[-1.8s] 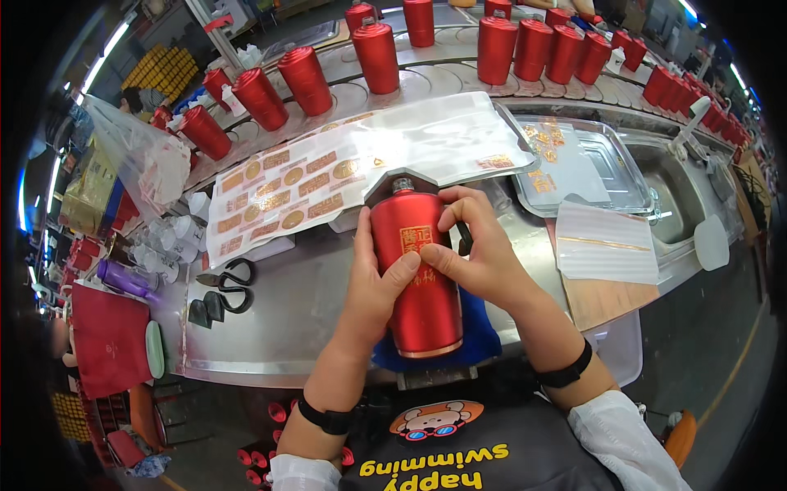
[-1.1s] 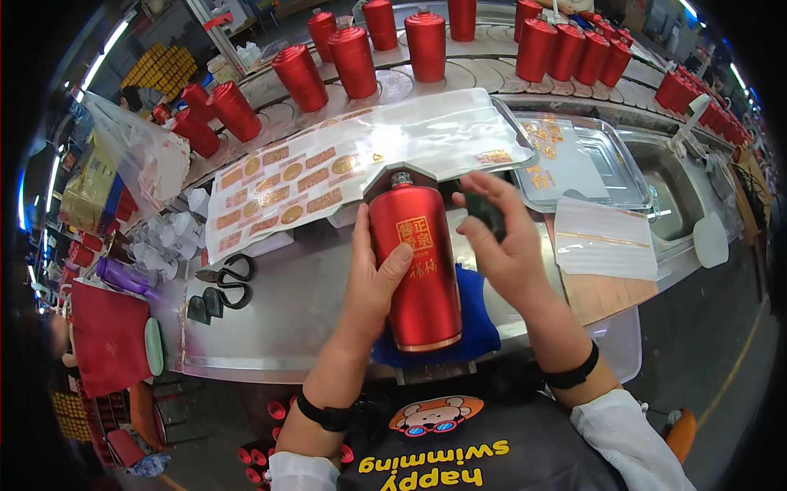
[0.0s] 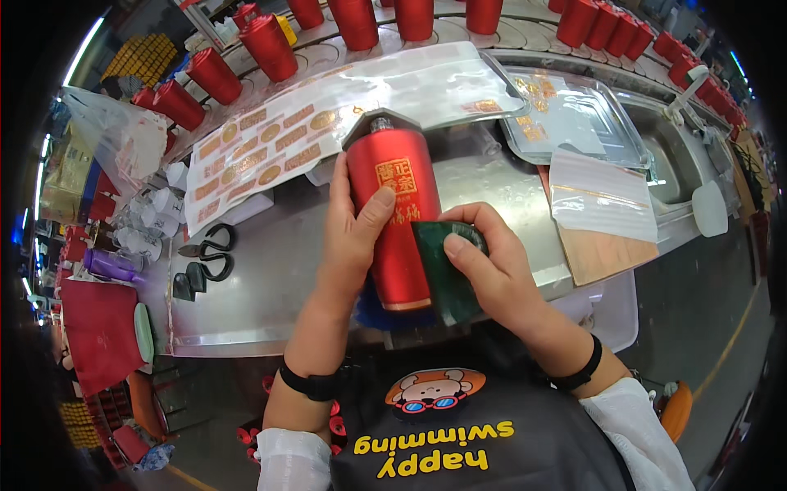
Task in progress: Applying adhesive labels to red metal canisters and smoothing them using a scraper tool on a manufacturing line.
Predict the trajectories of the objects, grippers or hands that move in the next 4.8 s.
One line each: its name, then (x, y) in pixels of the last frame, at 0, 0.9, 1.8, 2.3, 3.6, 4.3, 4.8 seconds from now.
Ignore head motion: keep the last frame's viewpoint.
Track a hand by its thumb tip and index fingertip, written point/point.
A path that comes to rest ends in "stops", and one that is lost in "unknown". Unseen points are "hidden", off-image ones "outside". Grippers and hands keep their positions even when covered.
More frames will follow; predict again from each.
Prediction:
green plastic scraper: (449, 269) (447, 272) (448, 274) (448, 273) (443, 270) (481, 188) (475, 183)
left hand: (388, 189)/(362, 153) (390, 196)/(364, 155) (392, 186)/(357, 155) (390, 195)/(355, 158) (389, 191)/(355, 151) (378, 207)/(352, 168) (373, 197)/(345, 168)
right hand: (448, 244)/(444, 226) (448, 248)/(443, 226) (448, 249)/(443, 227) (448, 248)/(443, 227) (447, 246)/(442, 224) (477, 175)/(479, 148) (458, 208)/(419, 169)

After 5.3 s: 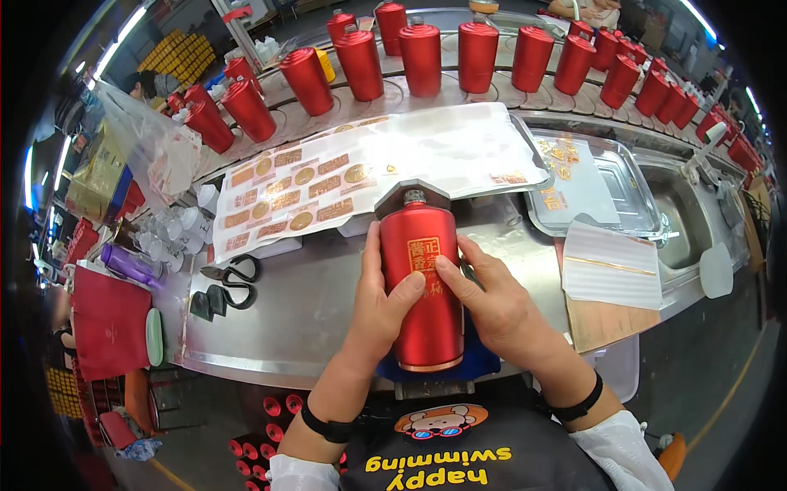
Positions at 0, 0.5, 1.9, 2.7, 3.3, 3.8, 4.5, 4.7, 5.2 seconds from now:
red canister with square gold emblem: (423, 285) (423, 284) (429, 287) (420, 305) (262, 455) (277, 394) hidden hidden hidden
green plastic scraper: (489, 254) (484, 249) (470, 232) (427, 302) (495, 296) (444, 296) (440, 89) (447, 96) (470, 121)
red canister with embossed ridges: hidden hidden (249, 125) (249, 125) (249, 125) (249, 125) (249, 125) (249, 125) (343, 73)
small white wiping cloth: hidden hidden (412, 214) hidden hidden (254, 399) (261, 404) (263, 406) (269, 410)
left hand: (419, 274)/(381, 226) (420, 273)/(379, 225) (412, 248)/(420, 203) (408, 206)/(416, 214) outside/(159, 471) (277, 390)/(269, 392) (342, 407)/(335, 397) (334, 431)/(326, 422) (282, 412)/(279, 405)
right hand: (466, 297)/(437, 260) (477, 260)/(463, 224) (463, 247)/(463, 237) (453, 317)/(434, 309) (517, 304)/(491, 260) (447, 297)/(435, 268) (451, 89)/(420, 84) (415, 29)/(399, 18) (418, 34)/(431, 28)

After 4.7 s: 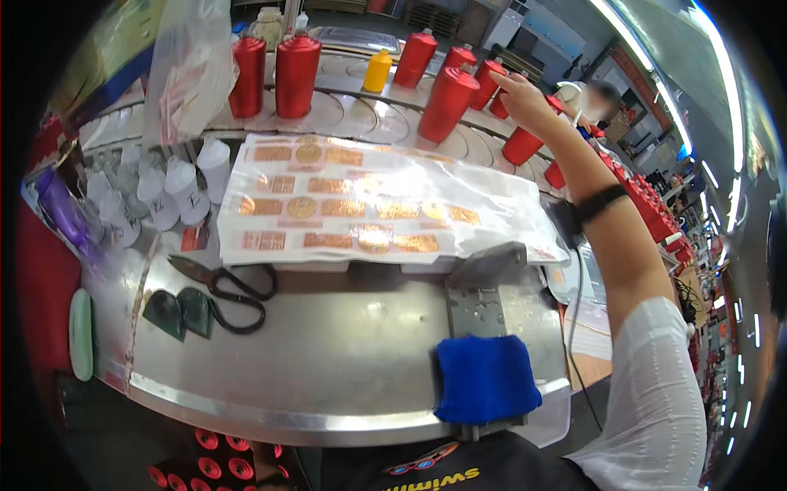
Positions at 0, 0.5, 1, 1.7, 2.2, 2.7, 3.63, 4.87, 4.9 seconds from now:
green plastic scraper: (572, 188) (604, 222) (637, 264) hidden hidden hidden hidden hidden hidden
red canister with embossed ridges: (448, 104) (501, 119) (577, 308) (504, 329) (478, 329) (467, 337) (390, 355) (379, 358) (382, 359)
gold character label: hidden hidden hidden hidden hidden hidden (543, 230) (574, 248) (573, 247)
small white wiping cloth: (239, 456) (262, 467) (528, 294) hidden hidden hidden hidden hidden hidden
left hand: (294, 475)/(282, 465) (280, 467)/(275, 460) (560, 370)/(508, 261) (502, 296)/(490, 285) (502, 353)/(454, 292) (503, 362)/(455, 300) (489, 370)/(424, 308) (476, 375)/(403, 313) (474, 376)/(399, 314)
right hand: (501, 94)/(489, 76) (486, 94)/(497, 94) (628, 213)/(614, 212) (530, 276)/(509, 254) (546, 306)/(534, 279) (527, 215)/(510, 210) (563, 232)/(550, 226) (584, 250)/(589, 259) (584, 248)/(589, 258)

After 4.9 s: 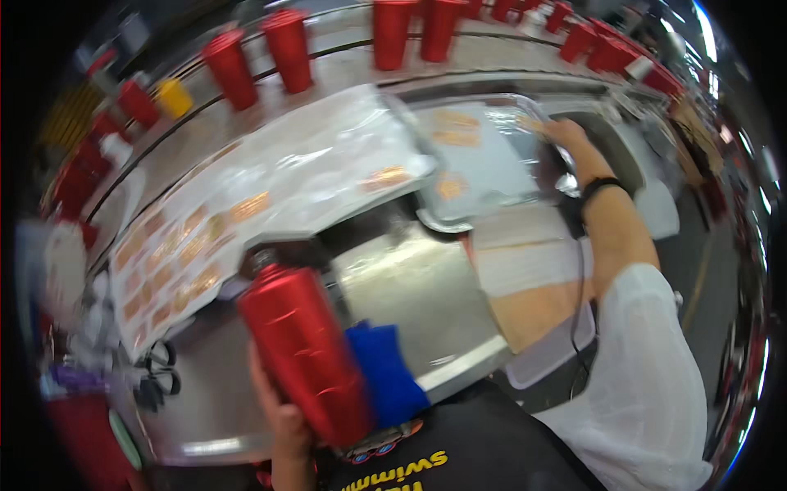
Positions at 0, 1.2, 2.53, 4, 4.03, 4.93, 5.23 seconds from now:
red canister with embossed ridges: (305, 354) (328, 350) (326, 346) stops
gold character label: (529, 124) (336, 373) (317, 327) (311, 321) (313, 321) (308, 324) (306, 325)
left hand: (279, 414)/(247, 340) (285, 383)/(269, 302) (310, 350)/(269, 290) (314, 351)/(271, 291) (311, 350)/(270, 291) (301, 352)/(263, 293) (282, 342)/(260, 291)
right hand: (542, 121)/(556, 131) (315, 328)/(326, 306) (293, 293)/(311, 271) (332, 254)/(330, 224) (336, 269)/(334, 230) (329, 315)/(327, 264) (334, 304)/(328, 263)

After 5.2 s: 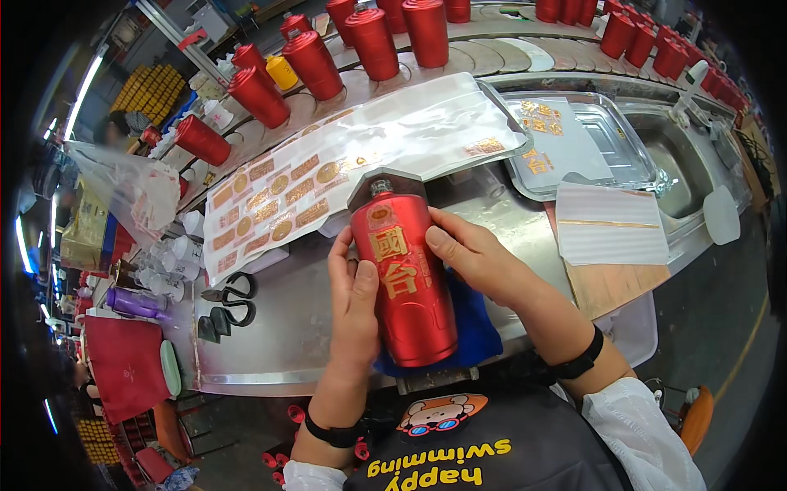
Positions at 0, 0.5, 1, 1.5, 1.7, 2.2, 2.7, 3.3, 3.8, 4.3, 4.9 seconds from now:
green plastic scraper: hidden (477, 250) (473, 276) (468, 237) (452, 209) (448, 212) (457, 214) (459, 222) hidden hidden hidden
small white wiping cloth: hidden hidden hidden hidden hidden hidden (342, 194) (337, 195) (340, 197) (341, 198) (420, 315)
left hand: (372, 262)/(354, 228) (403, 245)/(347, 200) (401, 242)/(353, 192) (393, 243)/(353, 193) (391, 244)/(353, 193) (403, 251)/(354, 195) (404, 256)/(354, 193) (406, 251)/(353, 188) (394, 244)/(352, 193) (390, 244)/(353, 196) (447, 355)/(442, 299)
right hand: (423, 234)/(419, 212) (471, 230)/(466, 215) (461, 265)/(452, 249) (452, 227)/(447, 204) (435, 214)/(425, 191) (430, 220)/(415, 203) (437, 218)/(421, 202) (437, 226)/(423, 209) (461, 238)/(434, 207) (457, 280)/(431, 249) (488, 262)/(465, 226)

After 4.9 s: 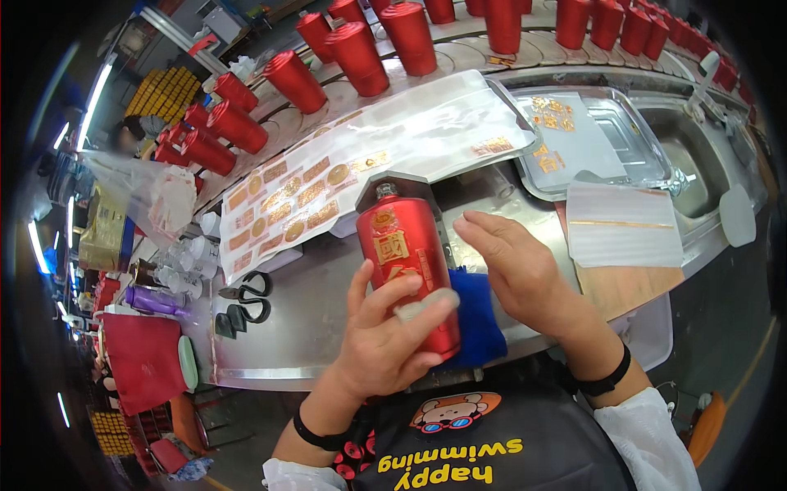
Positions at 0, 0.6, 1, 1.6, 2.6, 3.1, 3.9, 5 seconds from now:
green plastic scraper: hidden hidden hidden hidden (428, 192) (440, 203) (458, 218) (465, 216)
small white wiping cloth: (416, 312) (373, 257) (350, 226) hidden (380, 217) (358, 259) hidden hidden
left hand: (441, 351)/(437, 296) (377, 252)/(364, 216) (380, 262)/(352, 221) (389, 226)/(379, 203) (399, 259)/(388, 216) (377, 291)/(346, 253) (385, 245)/(369, 209) (365, 228)/(375, 208)
right hand: (485, 261)/(459, 227) (441, 284)/(419, 244) (440, 296)/(414, 255) (430, 269)/(405, 224) (417, 190)/(418, 164) (384, 189)/(376, 179) (448, 204)/(453, 192) (450, 207)/(451, 198)

